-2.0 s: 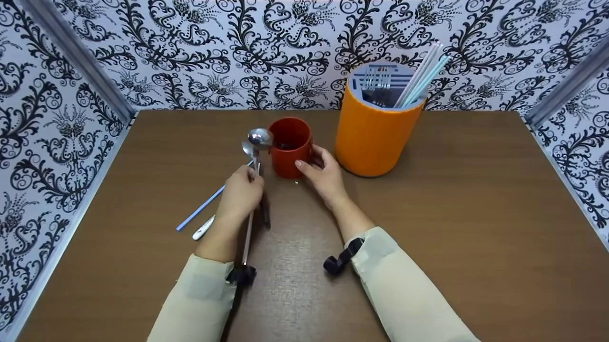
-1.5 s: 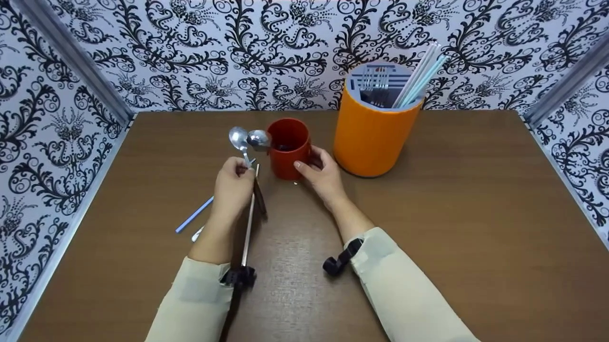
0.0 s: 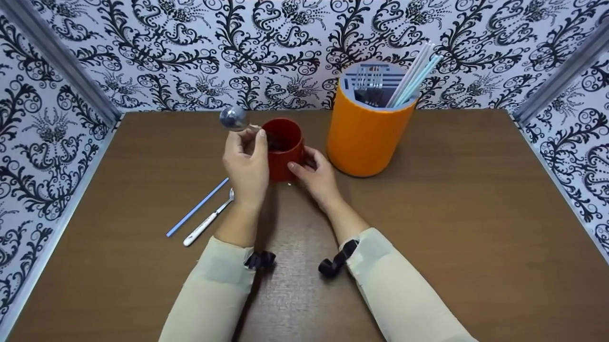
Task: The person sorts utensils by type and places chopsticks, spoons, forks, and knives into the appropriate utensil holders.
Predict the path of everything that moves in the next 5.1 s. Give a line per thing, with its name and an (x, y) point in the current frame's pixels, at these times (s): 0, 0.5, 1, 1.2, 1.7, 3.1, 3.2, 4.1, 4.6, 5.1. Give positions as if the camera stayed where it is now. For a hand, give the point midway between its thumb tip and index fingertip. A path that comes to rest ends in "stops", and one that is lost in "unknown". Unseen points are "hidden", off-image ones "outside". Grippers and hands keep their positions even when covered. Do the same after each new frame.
dark-handled metal spoon: (255, 132) (256, 135) (257, 139) (258, 140) (265, 146) stops
left hand: (263, 134) (265, 141) (265, 145) (265, 146) (265, 148) (256, 183) (254, 187) (249, 209) (248, 214) (252, 216)

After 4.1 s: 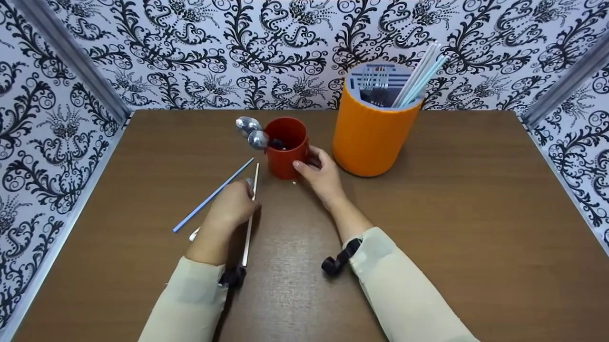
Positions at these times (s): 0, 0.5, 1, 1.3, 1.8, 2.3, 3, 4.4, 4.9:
white chopstick: (250, 215) (252, 216) (253, 214) (257, 205) (257, 192) (249, 174) (257, 158) (355, 41) (393, 56)
left hand: (254, 206) (253, 211) (256, 213) (259, 205) (258, 191) (250, 176) (262, 164) (365, 53) (397, 70)
right hand: (301, 157) (301, 157) (303, 157) (308, 163) (344, 173) (406, 147) (396, 141) stops

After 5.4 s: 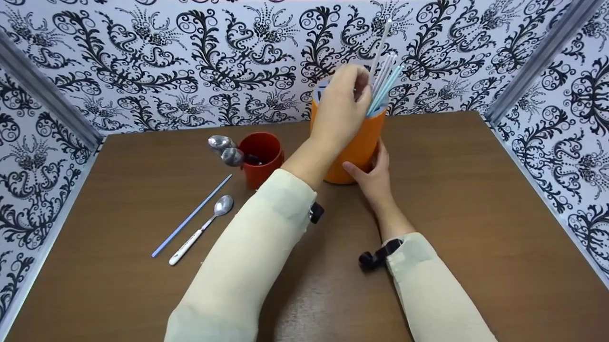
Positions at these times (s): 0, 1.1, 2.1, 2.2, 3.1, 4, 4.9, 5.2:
white chopstick: (373, 70) (384, 65) (376, 86) (376, 86) hidden hidden hidden hidden
left hand: (370, 87) (376, 85) (363, 85) (362, 87) (358, 109) (310, 165) (272, 171) (266, 179)

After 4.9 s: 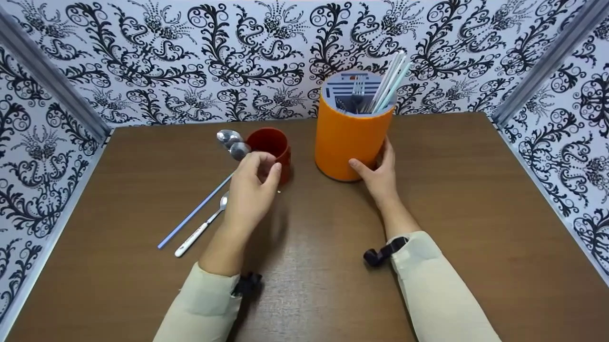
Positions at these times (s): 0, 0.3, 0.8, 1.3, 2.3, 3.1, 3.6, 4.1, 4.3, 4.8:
white-handled metal spoon: (207, 223) (207, 223) (207, 223) (207, 223) (201, 219) (204, 218) (209, 220) (218, 217) (221, 215) (225, 200)
left hand: (279, 166) (272, 175) (244, 181) (229, 190) (222, 212) (216, 215) (219, 217) (224, 213) (227, 210) (230, 193)
right hand: (371, 148) (371, 148) (371, 148) (379, 146) (304, 152) (287, 156) (282, 159) stops

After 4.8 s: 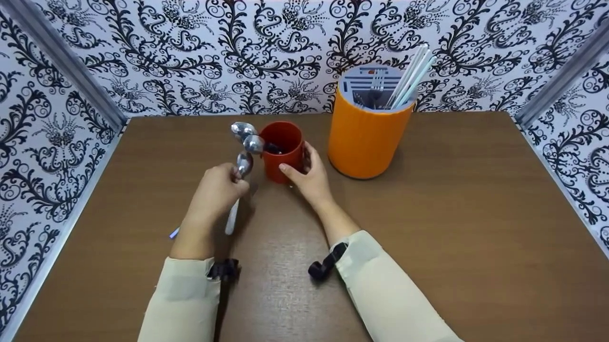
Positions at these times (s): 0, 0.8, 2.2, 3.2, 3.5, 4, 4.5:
white-handled metal spoon: (237, 193) (231, 163) (261, 142) (265, 146) (266, 147) (270, 148) (271, 148)
left hand: (243, 186) (228, 158) (260, 139) (266, 148) (265, 150) (266, 155) (268, 158)

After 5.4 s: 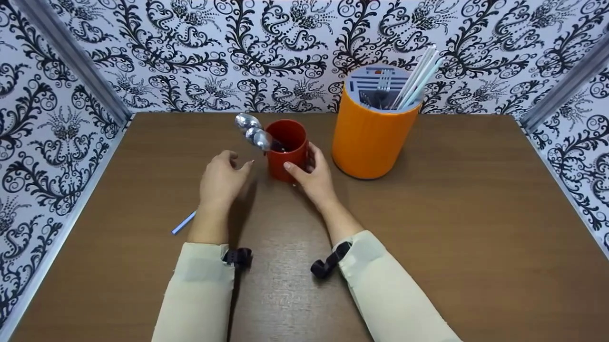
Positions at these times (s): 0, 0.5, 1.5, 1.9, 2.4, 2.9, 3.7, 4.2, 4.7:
blue chopstick: (211, 199) (214, 197) (214, 198) (216, 200) (223, 196) (230, 185) (233, 166) (236, 154) (263, 142)
left hand: (244, 162) (236, 180) (225, 186) (225, 188) (227, 187) (237, 178) (231, 155) (233, 147) (263, 138)
right hand: (298, 154) (298, 154) (298, 155) (298, 156) (300, 157) (306, 166) (370, 159) (398, 151) (396, 148)

